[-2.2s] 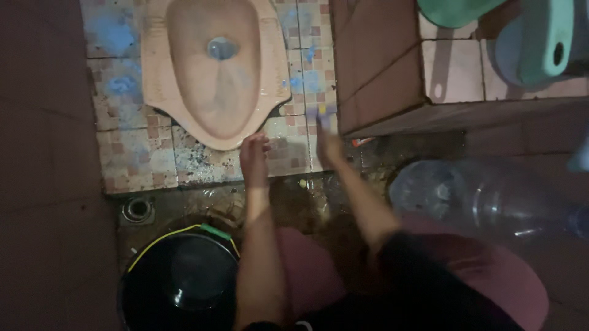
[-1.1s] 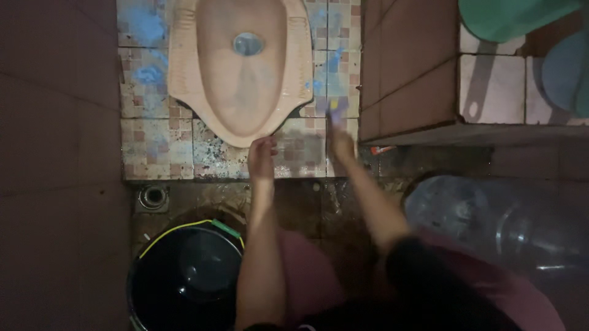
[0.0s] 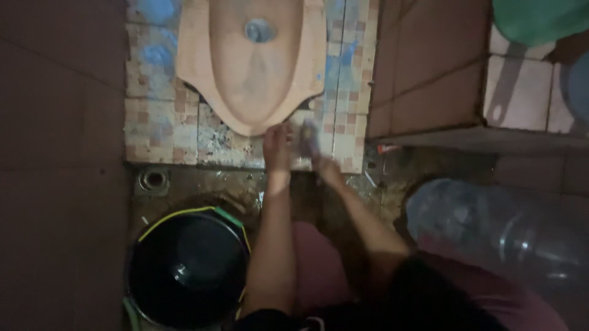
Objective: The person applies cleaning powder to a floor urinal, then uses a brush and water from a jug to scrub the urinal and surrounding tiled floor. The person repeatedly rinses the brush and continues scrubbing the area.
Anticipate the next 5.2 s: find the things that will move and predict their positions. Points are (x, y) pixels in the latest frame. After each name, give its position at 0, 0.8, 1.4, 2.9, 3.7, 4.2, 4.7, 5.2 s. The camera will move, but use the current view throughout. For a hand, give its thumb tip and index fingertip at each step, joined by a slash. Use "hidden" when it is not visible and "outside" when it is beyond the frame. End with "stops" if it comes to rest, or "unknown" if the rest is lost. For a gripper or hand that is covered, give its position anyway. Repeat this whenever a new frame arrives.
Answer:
purple scrub brush: (310, 139) (315, 113) (282, 149) (303, 125) (359, 155) (361, 128) (367, 100) (363, 86)
left hand: (282, 128)/(286, 124) (269, 130)/(272, 127) (258, 130)/(262, 129) (266, 133)/(269, 132) (286, 123)/(289, 121) (285, 126)/(288, 124) (284, 128)/(287, 124) (280, 132)/(284, 129)
right hand: (318, 154)/(314, 161) (322, 127)/(313, 131) (288, 163)/(290, 156) (309, 142)/(311, 151) (357, 170)/(353, 180) (353, 145)/(348, 149) (356, 113)/(350, 118) (345, 97)/(341, 105)

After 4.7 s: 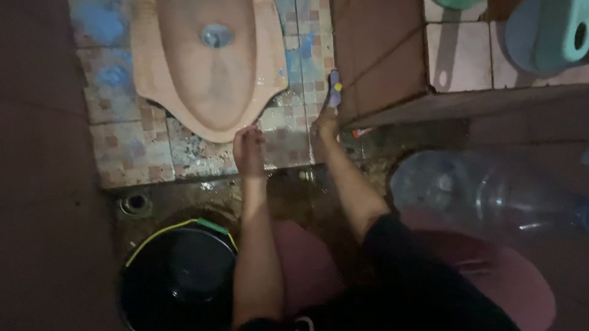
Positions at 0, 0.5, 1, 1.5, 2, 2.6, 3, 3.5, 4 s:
purple scrub brush: (335, 92) (329, 79) (328, 92) (318, 126) (317, 130) (305, 121) (257, 163) (242, 154) (222, 169)
left hand: (251, 133)/(255, 129) (249, 139)/(252, 135) (242, 131)/(247, 129) (249, 129)/(253, 126) (257, 125)/(261, 121) (245, 134)/(248, 131) (209, 146)/(210, 141) (134, 200)/(134, 194) (110, 225)/(109, 219)
right hand: (327, 106)/(321, 112) (313, 92)/(310, 101) (319, 107)/(315, 117) (316, 135)/(311, 150) (326, 140)/(319, 150) (319, 113)/(318, 127) (270, 172)/(272, 177) (255, 166)/(255, 170) (237, 185)/(237, 183)

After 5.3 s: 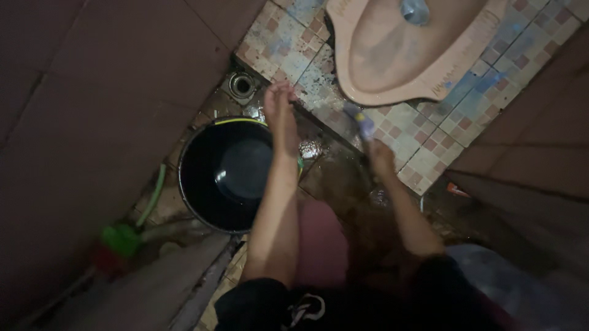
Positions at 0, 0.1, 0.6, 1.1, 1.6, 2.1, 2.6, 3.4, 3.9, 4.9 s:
purple scrub brush: (362, 122) (384, 123) (319, 60) (331, 84) (348, 108) (392, 124) (359, 110) (329, 109) (341, 112) (328, 95)
black bucket with yellow handle: (237, 176) (237, 176) (237, 176) (237, 176) (237, 176) (237, 176) (237, 176) (240, 183) (222, 200) (175, 199)
left hand: (284, 88)/(285, 83) (286, 88)/(288, 83) (293, 86)/(296, 80) (302, 81)/(304, 75) (311, 83)/(315, 81) (313, 84)/(317, 80) (310, 86)/(315, 82) (300, 142)/(293, 137) (242, 130)/(235, 130) (279, 104)/(274, 99)
right hand: (375, 140)/(375, 138) (389, 149)/(388, 145) (318, 81)/(318, 83) (330, 106)/(327, 108) (349, 125)/(349, 128) (400, 135)/(402, 139) (367, 119)/(377, 125) (339, 118)/(355, 128) (356, 122)/(361, 117) (331, 114)/(332, 119)

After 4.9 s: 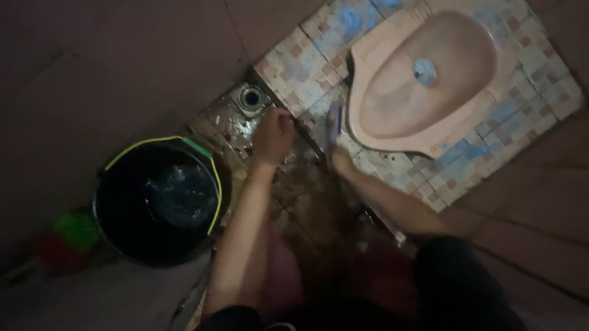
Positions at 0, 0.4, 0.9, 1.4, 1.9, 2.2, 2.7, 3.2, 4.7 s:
purple scrub brush: (333, 124) (334, 100) (319, 130) (343, 95) (324, 130) (317, 118) (302, 128) (314, 123) (285, 115)
left hand: (291, 120)/(287, 114) (299, 125)/(297, 115) (309, 118)/(307, 107) (307, 125)/(304, 115) (306, 118)/(303, 109) (302, 116)/(299, 107) (291, 114)/(291, 104) (297, 118)/(297, 108) (280, 113)/(278, 104)
right hand: (330, 143)/(329, 148) (325, 123)/(324, 129) (316, 139)/(312, 141) (328, 126)/(324, 137) (327, 148)/(325, 161) (325, 134)/(322, 149) (302, 145)/(301, 140) (310, 138)/(308, 136) (291, 130)/(292, 129)

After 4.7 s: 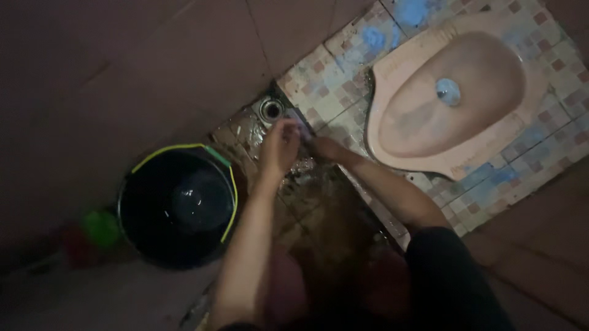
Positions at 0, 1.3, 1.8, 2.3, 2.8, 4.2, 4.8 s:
purple scrub brush: (302, 129) (363, 118) (369, 105) (368, 97) (355, 93) hidden (394, 190)
left hand: (295, 126)/(294, 118) (335, 136)/(336, 127) (361, 132)/(361, 127) (346, 128)/(348, 120) (338, 117)/(339, 106) (368, 128)/(370, 124) (374, 127)/(375, 122)
right hand: (307, 143)/(308, 142) (355, 129)/(343, 139) (351, 129)/(345, 125) (361, 116)/(347, 120) (325, 125)/(322, 112) (350, 194)/(346, 193) (398, 209)/(394, 210)

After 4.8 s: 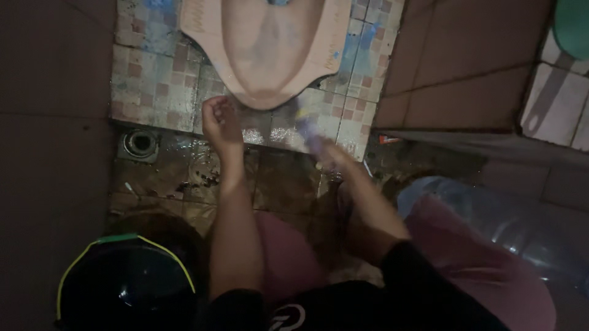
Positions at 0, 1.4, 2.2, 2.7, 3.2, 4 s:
purple scrub brush: (306, 127) (342, 151) (362, 151) (380, 120) (397, 75) (389, 74)
left hand: (227, 105)/(224, 100) (253, 101)/(251, 96) (276, 99)/(274, 94) stops
right hand: (320, 139)/(321, 141) (336, 169)/(328, 174) (358, 168)/(348, 180) (384, 128)/(373, 127) (390, 84)/(383, 104) (388, 78)/(375, 92)

